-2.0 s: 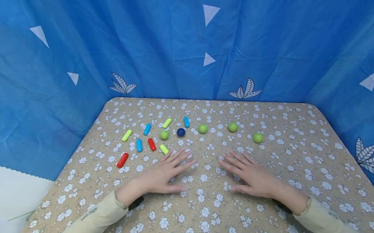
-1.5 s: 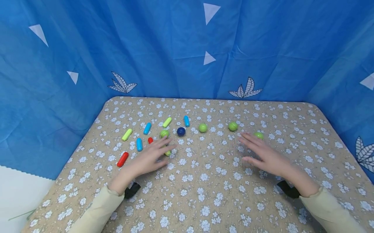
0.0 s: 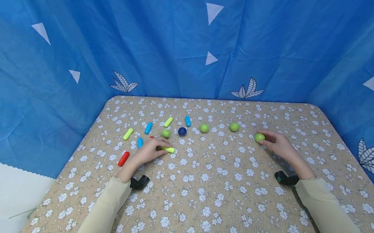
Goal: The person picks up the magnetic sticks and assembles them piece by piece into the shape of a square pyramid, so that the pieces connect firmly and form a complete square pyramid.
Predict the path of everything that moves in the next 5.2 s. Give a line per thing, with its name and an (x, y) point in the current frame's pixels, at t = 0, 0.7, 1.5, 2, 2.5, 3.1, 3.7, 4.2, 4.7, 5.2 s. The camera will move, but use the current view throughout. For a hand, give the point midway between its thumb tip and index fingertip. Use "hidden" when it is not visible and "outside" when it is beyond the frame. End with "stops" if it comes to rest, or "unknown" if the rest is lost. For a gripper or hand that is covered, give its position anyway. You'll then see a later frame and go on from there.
yellow-green magnetic stick: (168, 150) (171, 146) (188, 143) (196, 144) (200, 147) (201, 148) stops
green magnetic ball: (259, 138) (258, 138) (235, 143) (221, 146) (215, 148) stops
left hand: (169, 151) (173, 149) (190, 144) (198, 146) (203, 148) (203, 150) (201, 150) (201, 151) (200, 151) (195, 148)
right hand: (260, 135) (259, 135) (234, 142) (220, 145) (214, 149) (213, 151) stops

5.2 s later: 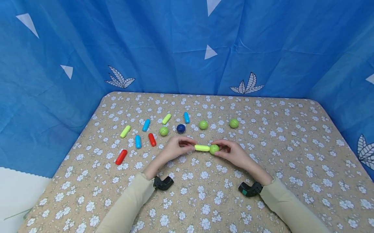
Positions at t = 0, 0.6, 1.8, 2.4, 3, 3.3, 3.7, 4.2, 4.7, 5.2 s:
green magnetic ball: (214, 150) (214, 149) (214, 149) (214, 149) (214, 149) (214, 149) (214, 150) (215, 147) (216, 150) (216, 158)
green magnetic ball: (164, 131) (164, 131) (163, 127) (175, 134) (187, 145) (189, 146) (190, 148) (191, 145) (193, 143) (199, 140)
left hand: (194, 146) (164, 125) (163, 127) (177, 133) (188, 146) (191, 148) (192, 149) (190, 146) (192, 142) (199, 140)
right hand: (213, 149) (213, 149) (213, 149) (213, 149) (213, 149) (213, 150) (214, 149) (214, 148) (216, 150) (217, 159)

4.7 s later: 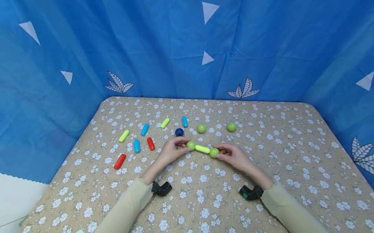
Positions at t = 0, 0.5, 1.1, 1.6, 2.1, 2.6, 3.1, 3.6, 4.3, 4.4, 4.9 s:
yellow-green magnetic stick: (202, 149) (206, 152) (206, 155) stops
green magnetic ball: (214, 153) (214, 161) (208, 168) stops
green magnetic ball: (191, 146) (198, 143) (204, 144) stops
red magnetic stick: (151, 144) (151, 144) (151, 144) (151, 144) (151, 144) (151, 144) (151, 144) (151, 144) (158, 143) (161, 143) (181, 143)
left hand: (190, 145) (198, 143) (204, 143) (203, 143) (198, 144) (164, 137) (154, 140) (153, 142) (162, 141) (165, 142) (187, 143)
right hand: (214, 152) (215, 161) (211, 168) (210, 165) (206, 144) (202, 144) stops

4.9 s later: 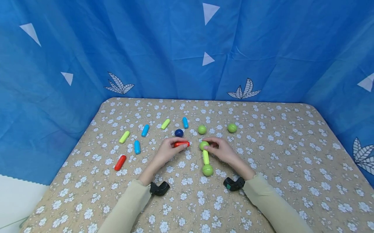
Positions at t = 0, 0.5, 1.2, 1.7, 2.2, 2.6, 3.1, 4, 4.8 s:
red magnetic stick: (182, 144) (189, 144) (192, 146) stops
green magnetic ball: (202, 129) (202, 129) (202, 129) (202, 129) (202, 129) (202, 129) (202, 129) (203, 130) (189, 133)
dark blue magnetic ball: (179, 133) (179, 133) (179, 133) (179, 133) (179, 133) (179, 133) (179, 133) (176, 131) (169, 131)
left hand: (187, 144) (193, 145) (194, 147) (194, 147) (192, 146) (192, 146) (178, 136) (204, 128) (192, 133)

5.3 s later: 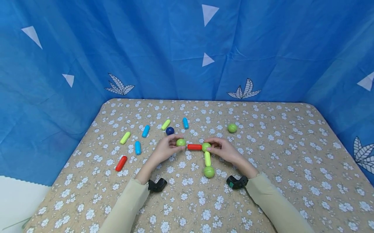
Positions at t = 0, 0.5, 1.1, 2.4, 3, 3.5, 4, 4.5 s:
yellow-green magnetic stick: (207, 159) (207, 159) (208, 158) (212, 160) (203, 164) (199, 168) stops
green magnetic ball: (209, 172) (209, 172) (210, 171) (204, 170) (190, 166) (186, 167) stops
green magnetic ball: (206, 147) (206, 147) (206, 147) (218, 151) (215, 161) (212, 169) stops
red magnetic stick: (195, 148) (195, 147) (195, 147) (210, 144) (212, 150) (213, 157) stops
green magnetic ball: (181, 143) (183, 145) (183, 145) (200, 138) (209, 139) (213, 146) stops
left hand: (183, 143) (184, 146) (185, 147) (204, 170) (191, 167) (185, 167) stops
right hand: (205, 146) (206, 146) (206, 146) (218, 151) (218, 162) (217, 168) (217, 145) (212, 144)

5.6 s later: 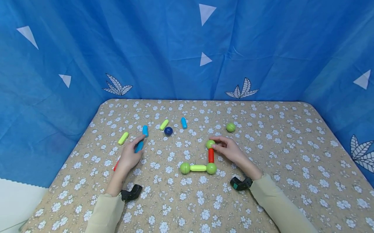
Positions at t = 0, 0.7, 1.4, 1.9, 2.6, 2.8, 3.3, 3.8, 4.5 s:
light blue magnetic stick: (139, 147) (148, 147) (193, 143) (198, 144) stops
left hand: (141, 143) (150, 146) (196, 143) (200, 144) (199, 145) (198, 145) (195, 143) (195, 144) (230, 122)

